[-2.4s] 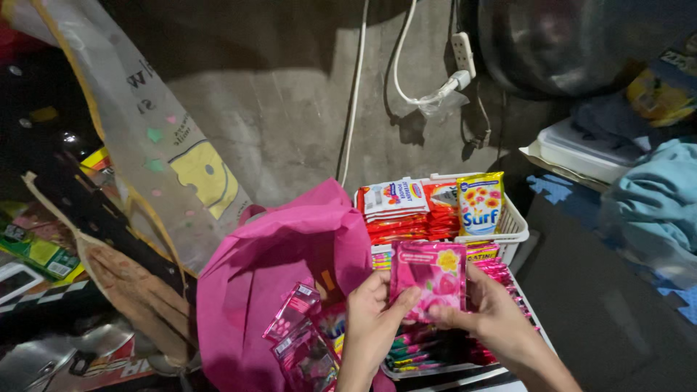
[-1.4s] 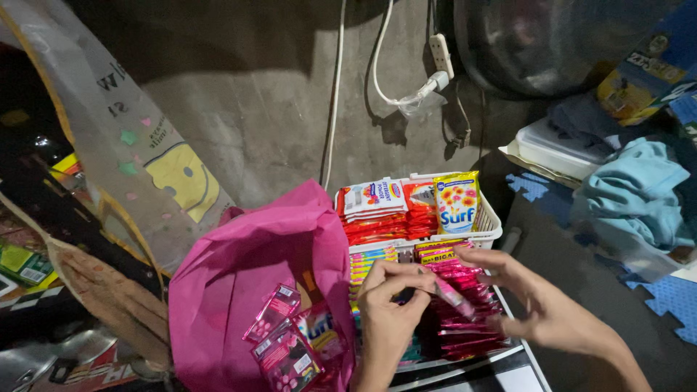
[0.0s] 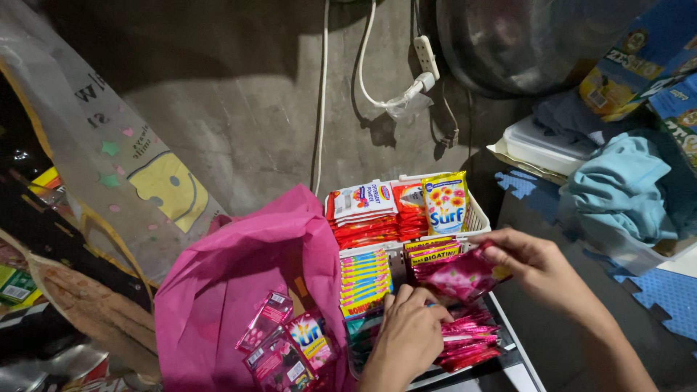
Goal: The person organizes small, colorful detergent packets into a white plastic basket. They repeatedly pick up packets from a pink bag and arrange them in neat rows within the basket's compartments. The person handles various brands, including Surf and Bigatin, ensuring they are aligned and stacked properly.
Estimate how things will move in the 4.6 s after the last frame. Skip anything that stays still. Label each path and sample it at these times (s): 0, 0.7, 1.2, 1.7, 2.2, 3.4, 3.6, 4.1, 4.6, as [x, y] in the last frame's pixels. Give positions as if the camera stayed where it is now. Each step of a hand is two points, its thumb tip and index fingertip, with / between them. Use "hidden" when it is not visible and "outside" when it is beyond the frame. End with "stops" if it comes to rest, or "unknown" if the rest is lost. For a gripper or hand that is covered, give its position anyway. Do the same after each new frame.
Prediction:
left hand: [437, 324]/[448, 325] [422, 319]/[445, 316] [436, 321]/[442, 317] [447, 336]/[441, 313] [434, 351]/[451, 342] [431, 359]/[453, 355] [444, 345]/[446, 338] [439, 350]/[447, 318] [441, 351]/[445, 313]
right hand: [490, 252]/[474, 242] [469, 264]/[460, 253] [493, 245]/[482, 238] [496, 248]/[480, 242] [486, 256]/[473, 251] [489, 255]/[478, 252] [487, 257]/[475, 254] [492, 255]/[482, 254] [492, 261]/[480, 256]

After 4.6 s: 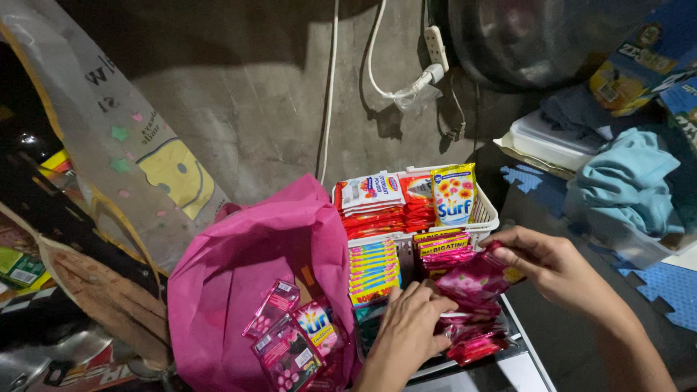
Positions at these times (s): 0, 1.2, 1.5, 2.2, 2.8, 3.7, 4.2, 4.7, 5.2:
pink floral sachets: [479, 277] [470, 290] [468, 302] [462, 308] [458, 318] [462, 319] [508, 254] [512, 237] [509, 245]
left hand: [448, 345]/[453, 307] [445, 339]/[448, 315] [444, 344]/[431, 313] [440, 321]/[438, 315] [435, 324]/[437, 312] [450, 335]/[437, 322] [458, 309]/[410, 282] [438, 303]/[409, 290] [444, 299]/[417, 298]
right hand: [501, 255]/[488, 251] [495, 273]/[484, 266] [490, 290]/[475, 278] [483, 315]/[480, 296] [476, 327]/[469, 313] [483, 333]/[489, 331] [529, 272]/[526, 261] [524, 248]/[508, 243] [523, 251]/[498, 250]

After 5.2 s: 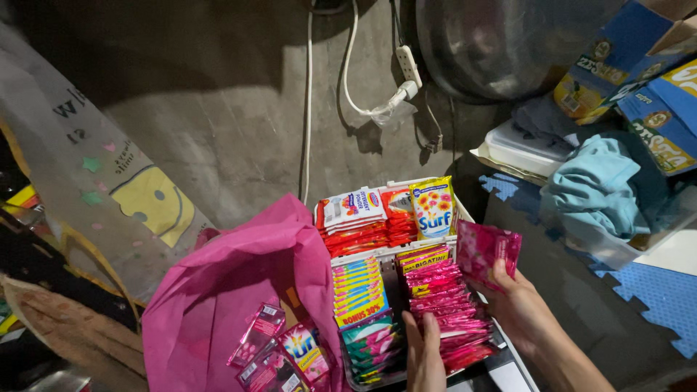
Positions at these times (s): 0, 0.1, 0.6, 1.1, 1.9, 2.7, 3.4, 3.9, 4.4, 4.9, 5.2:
pink floral sachets: [487, 254] [487, 258] [478, 247] [414, 298] [407, 320] [401, 327] stops
pink and yellow Surf Bigatin packets: [424, 261] [424, 261] [424, 261] [424, 261] [424, 261] [424, 261] [426, 260] [428, 226] [433, 226] [446, 227] [447, 214]
left hand: [428, 311]/[402, 311] [423, 315]/[400, 315] [384, 308]/[402, 299] [353, 305]/[348, 287] [400, 330]/[394, 295] [365, 302]/[367, 292] [415, 262]/[411, 252] [412, 208]/[407, 204] [416, 211]/[409, 207] [426, 205]/[416, 192] [416, 193]/[421, 175]
right hand: [500, 259]/[477, 259] [499, 263]/[475, 260] [488, 256]/[472, 249] [412, 309]/[415, 291] [415, 331]/[418, 315] [447, 285]/[443, 271] [443, 283]/[440, 270] [442, 288]/[438, 272] [454, 276]/[460, 253] [449, 237]/[447, 223] [448, 222]/[447, 213]

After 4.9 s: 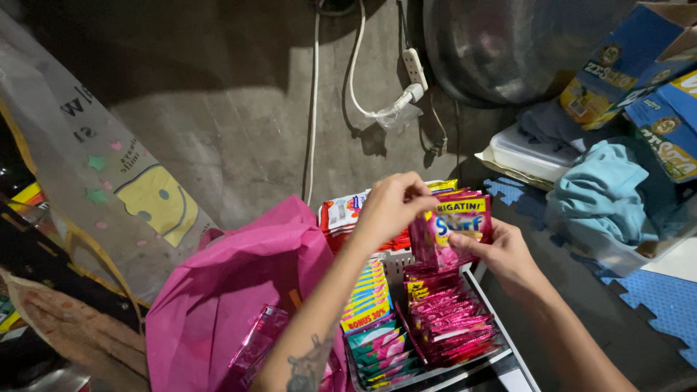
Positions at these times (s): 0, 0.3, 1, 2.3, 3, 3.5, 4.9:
pink floral sachets: [408, 332] [408, 332] [408, 332] [408, 332] [408, 332] [408, 332] [425, 264]
pink and yellow Surf Bigatin packets: [453, 229] [454, 216] [438, 217] [433, 229] [438, 227] [436, 232] [436, 225]
left hand: [433, 206]/[424, 193] [423, 194]/[428, 176] [425, 218]/[427, 195] [421, 228]/[401, 211] [428, 238]/[404, 204] [392, 250]/[390, 219] [415, 293]/[418, 284]
right hand: [456, 239]/[454, 225] [454, 224]/[454, 214] [443, 229]/[455, 194] [463, 210]/[463, 202] [456, 218]/[455, 212] [422, 237]/[420, 223] [444, 248]/[439, 222]

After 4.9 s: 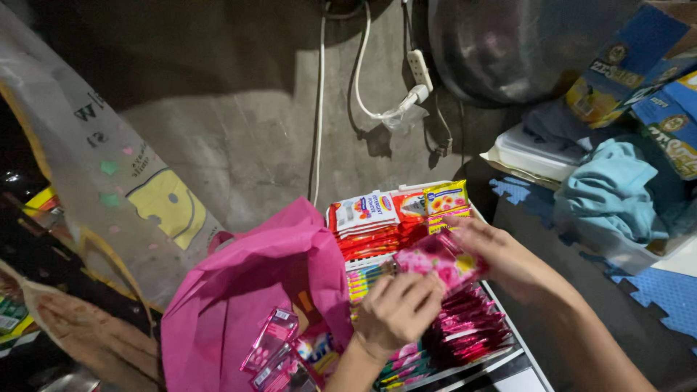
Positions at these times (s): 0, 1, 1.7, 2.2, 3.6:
pink floral sachets: [439, 265] [458, 270] [464, 296] [478, 324] [474, 288]
left hand: [431, 293]/[434, 284] [440, 339]/[437, 303] [432, 314]/[427, 309] [440, 323]/[443, 310] [451, 362]/[436, 313]
right hand: [457, 248]/[450, 223] [479, 257]/[463, 245] [471, 293]/[453, 277] [515, 313]/[503, 314] [498, 269]/[486, 268]

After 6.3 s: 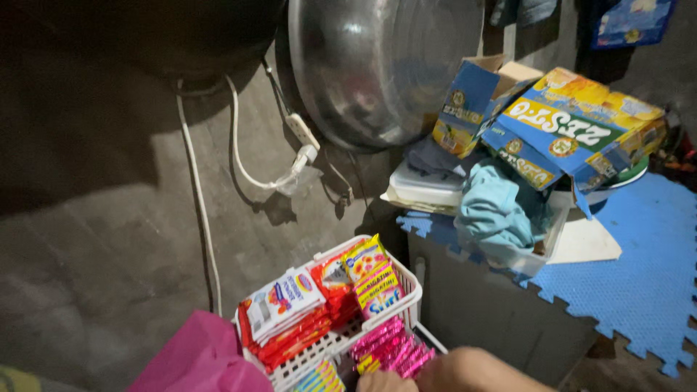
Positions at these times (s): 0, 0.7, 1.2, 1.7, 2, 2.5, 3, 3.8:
left hand: [403, 390]/outside [336, 283]/[317, 239] [309, 315]/[286, 267] [325, 344]/[315, 326] outside outside outside outside
right hand: outside [373, 269]/[348, 221] [355, 281]/[325, 230] [348, 308]/[336, 293] outside/[414, 389] outside outside [430, 389]/[427, 391]

